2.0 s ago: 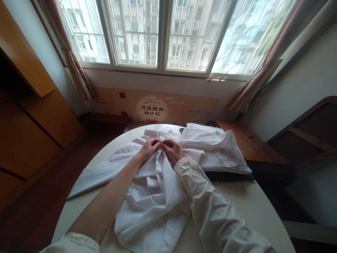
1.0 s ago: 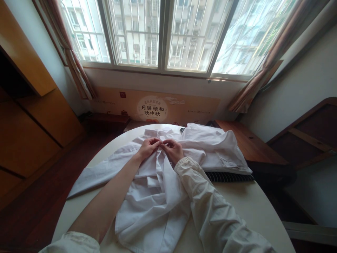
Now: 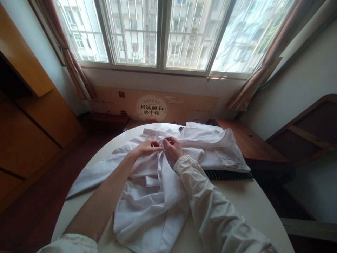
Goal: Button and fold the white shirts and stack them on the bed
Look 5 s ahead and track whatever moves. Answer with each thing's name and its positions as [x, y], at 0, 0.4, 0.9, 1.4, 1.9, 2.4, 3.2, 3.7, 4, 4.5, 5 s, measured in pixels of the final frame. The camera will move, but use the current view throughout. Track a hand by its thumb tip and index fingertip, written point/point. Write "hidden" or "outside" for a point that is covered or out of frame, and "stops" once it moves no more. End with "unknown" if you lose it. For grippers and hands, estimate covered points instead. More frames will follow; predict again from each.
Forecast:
left hand: [163, 149]/[160, 150] [160, 148]/[158, 148] [161, 143]/[156, 143] [159, 152]/[155, 151] [159, 151]/[156, 150] [160, 146]/[160, 148] stops
right hand: [163, 139]/[163, 141] [162, 143]/[167, 146] [163, 146]/[165, 150] [162, 143]/[164, 144] [163, 148]/[168, 150] [160, 145]/[159, 144] [159, 145]/[161, 146] [162, 145]/[162, 146] stops

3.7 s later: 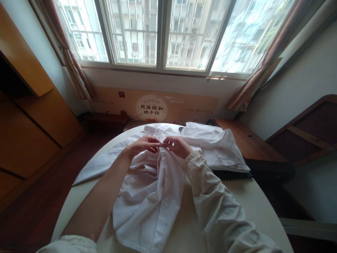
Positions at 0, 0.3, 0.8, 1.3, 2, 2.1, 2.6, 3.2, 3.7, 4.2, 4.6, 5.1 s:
white button-up shirt: [153, 172] [153, 172] [153, 172] [153, 172] [154, 166] [154, 165] [153, 163] [151, 162] [151, 158] stops
left hand: [163, 146]/[162, 147] [163, 146]/[162, 147] [164, 146]/[162, 146] [165, 145]/[163, 147] [162, 137]/[160, 138] [162, 137]/[158, 135] [162, 151]/[159, 152] [158, 155]/[151, 152] [161, 143]/[160, 145] [161, 145]/[159, 145] stops
right hand: [162, 145]/[163, 146] [162, 145]/[163, 146] [165, 144]/[163, 146] [164, 144]/[164, 146] [160, 149]/[166, 149] [162, 147]/[166, 148] [166, 139]/[166, 146] [161, 155]/[170, 157] [161, 142]/[161, 146] [161, 141]/[160, 147] [160, 146]/[159, 147] [158, 146]/[161, 145]

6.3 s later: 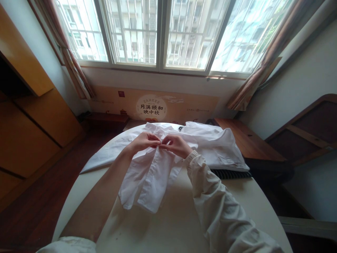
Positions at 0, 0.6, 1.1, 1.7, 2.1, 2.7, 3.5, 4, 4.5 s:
right hand: [158, 146]/[162, 146] [160, 146]/[161, 145] [159, 145]/[161, 145] [161, 145]/[162, 145] [162, 144]/[162, 145] [162, 144]/[162, 145] [163, 143]/[163, 144] [159, 143]/[166, 146] [165, 144]/[168, 146]

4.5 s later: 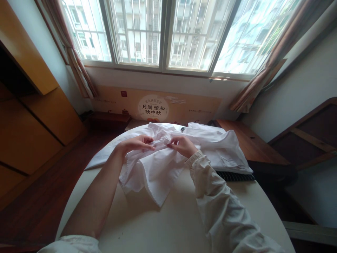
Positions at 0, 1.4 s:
right hand: [167, 145]/[170, 147] [168, 153]/[168, 154]

